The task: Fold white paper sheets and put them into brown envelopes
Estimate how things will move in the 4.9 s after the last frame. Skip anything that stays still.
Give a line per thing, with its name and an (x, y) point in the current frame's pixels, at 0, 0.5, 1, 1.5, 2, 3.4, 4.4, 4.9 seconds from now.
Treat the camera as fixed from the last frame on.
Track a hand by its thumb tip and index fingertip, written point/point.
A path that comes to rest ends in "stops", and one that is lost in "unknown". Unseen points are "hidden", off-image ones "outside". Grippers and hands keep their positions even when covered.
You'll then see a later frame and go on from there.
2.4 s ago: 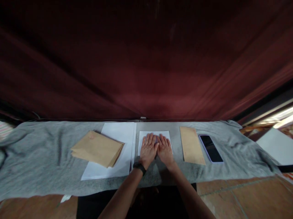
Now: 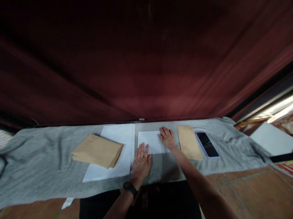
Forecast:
folded white paper sheet: (154, 142) (154, 143) (162, 152) (160, 150) (159, 150) (160, 149) (155, 153) (155, 152)
left hand: (148, 156)/(147, 145) (148, 156)/(146, 145) (150, 158)/(152, 149) (164, 160)/(166, 150) (158, 143)/(158, 135) (157, 136)/(155, 137) (147, 165)/(156, 160) (163, 147)/(163, 138)

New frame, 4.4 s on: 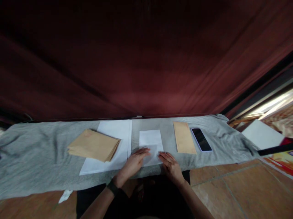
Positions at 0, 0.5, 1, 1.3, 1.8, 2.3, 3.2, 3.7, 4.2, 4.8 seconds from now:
left hand: (143, 158)/(152, 154) (159, 142)/(159, 134) (148, 144)/(146, 136) (148, 167)/(149, 154) (142, 166)/(146, 164) (143, 154)/(143, 156) (141, 148)/(140, 149) (141, 142)/(140, 144) (142, 141)/(140, 141) (151, 143)/(150, 137)
right hand: (164, 164)/(157, 157) (164, 165)/(157, 156) (164, 164)/(157, 156) (163, 164)/(157, 156) (165, 168)/(160, 163) (163, 152)/(162, 154) (161, 146)/(163, 148) (161, 140)/(163, 142) (160, 138)/(161, 135) (152, 146)/(151, 137)

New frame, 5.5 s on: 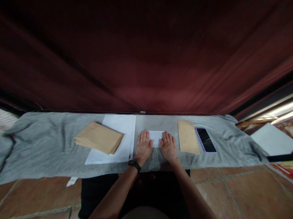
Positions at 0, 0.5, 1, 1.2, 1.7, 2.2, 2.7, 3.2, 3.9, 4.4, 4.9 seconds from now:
left hand: (151, 141)/(148, 133) (149, 142)/(149, 133) (146, 143)/(145, 134) (147, 144)/(145, 134) (156, 150)/(156, 139) (153, 150)/(155, 139) (150, 150)/(146, 139) (151, 147)/(146, 137) (151, 148)/(150, 140) (149, 150)/(152, 146) (148, 150)/(152, 146)
right hand: (162, 140)/(164, 133) (151, 140)/(151, 133) (161, 140)/(163, 132) (161, 140)/(164, 132) (161, 140)/(163, 132) (154, 149)/(154, 139) (160, 150)/(163, 140) (161, 150)/(163, 140) (158, 150)/(159, 140) (158, 150)/(159, 141) (161, 151)/(162, 142)

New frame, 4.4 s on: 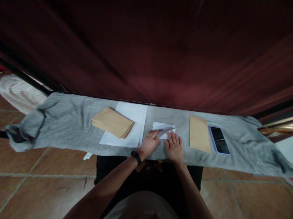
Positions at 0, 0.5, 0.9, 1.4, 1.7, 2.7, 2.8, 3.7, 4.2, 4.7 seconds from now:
folded white paper sheet: (164, 131) (164, 131) (166, 132) (165, 125) (165, 129) (166, 135) (166, 136) (165, 135) (165, 135) (168, 121)
left hand: (158, 140)/(161, 137) (157, 140)/(160, 137) (155, 137)/(162, 133) (155, 129)/(155, 122) (155, 130)/(145, 118) (153, 133)/(150, 135) (153, 133)/(150, 135) (152, 133)/(151, 134) (152, 133)/(151, 133) (155, 124)/(153, 124)
right hand: (167, 142)/(168, 133) (170, 143)/(172, 134) (173, 141)/(177, 132) (179, 136)/(176, 137) (180, 132)/(179, 135) (158, 141)/(163, 131) (159, 141)/(164, 132) (155, 143)/(159, 133) (165, 146)/(171, 137) (184, 142)/(188, 134)

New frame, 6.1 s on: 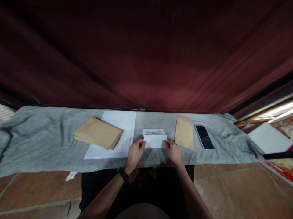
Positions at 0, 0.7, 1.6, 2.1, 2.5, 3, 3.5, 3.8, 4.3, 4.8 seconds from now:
left hand: (145, 142)/(145, 145) (144, 136)/(142, 136) (143, 135)/(141, 134) (157, 142)/(152, 133) (151, 143)/(147, 133) (148, 144)/(148, 134) (150, 144)/(149, 134) (149, 145)/(147, 135) (150, 145)/(147, 135) (154, 145)/(150, 134)
right hand: (165, 142)/(165, 144) (163, 136)/(165, 137) (152, 141)/(153, 133) (155, 143)/(154, 134) (160, 140)/(162, 131) (148, 143)/(148, 134) (156, 141)/(158, 132) (158, 141)/(161, 132) stops

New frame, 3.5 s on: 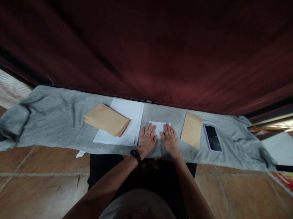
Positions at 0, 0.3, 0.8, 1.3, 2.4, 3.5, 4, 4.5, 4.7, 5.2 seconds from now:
folded white paper sheet: (160, 131) (160, 130) (160, 130) (160, 130) (161, 123) (160, 132) stops
left hand: (156, 137)/(155, 127) (155, 138)/(154, 128) (156, 137)/(154, 127) (159, 138)/(157, 127) (158, 126)/(160, 125) (149, 134)/(150, 129) (162, 136)/(160, 127) (155, 134)/(154, 125) (157, 136)/(157, 126) (161, 141)/(165, 131)
right hand: (162, 134)/(165, 126) (164, 135)/(168, 126) (165, 135)/(170, 127) (165, 135)/(170, 127) (172, 133)/(167, 132) (156, 136)/(157, 127) (160, 137)/(160, 128) (165, 137)/(168, 129) (165, 138)/(169, 129) (161, 137)/(162, 129)

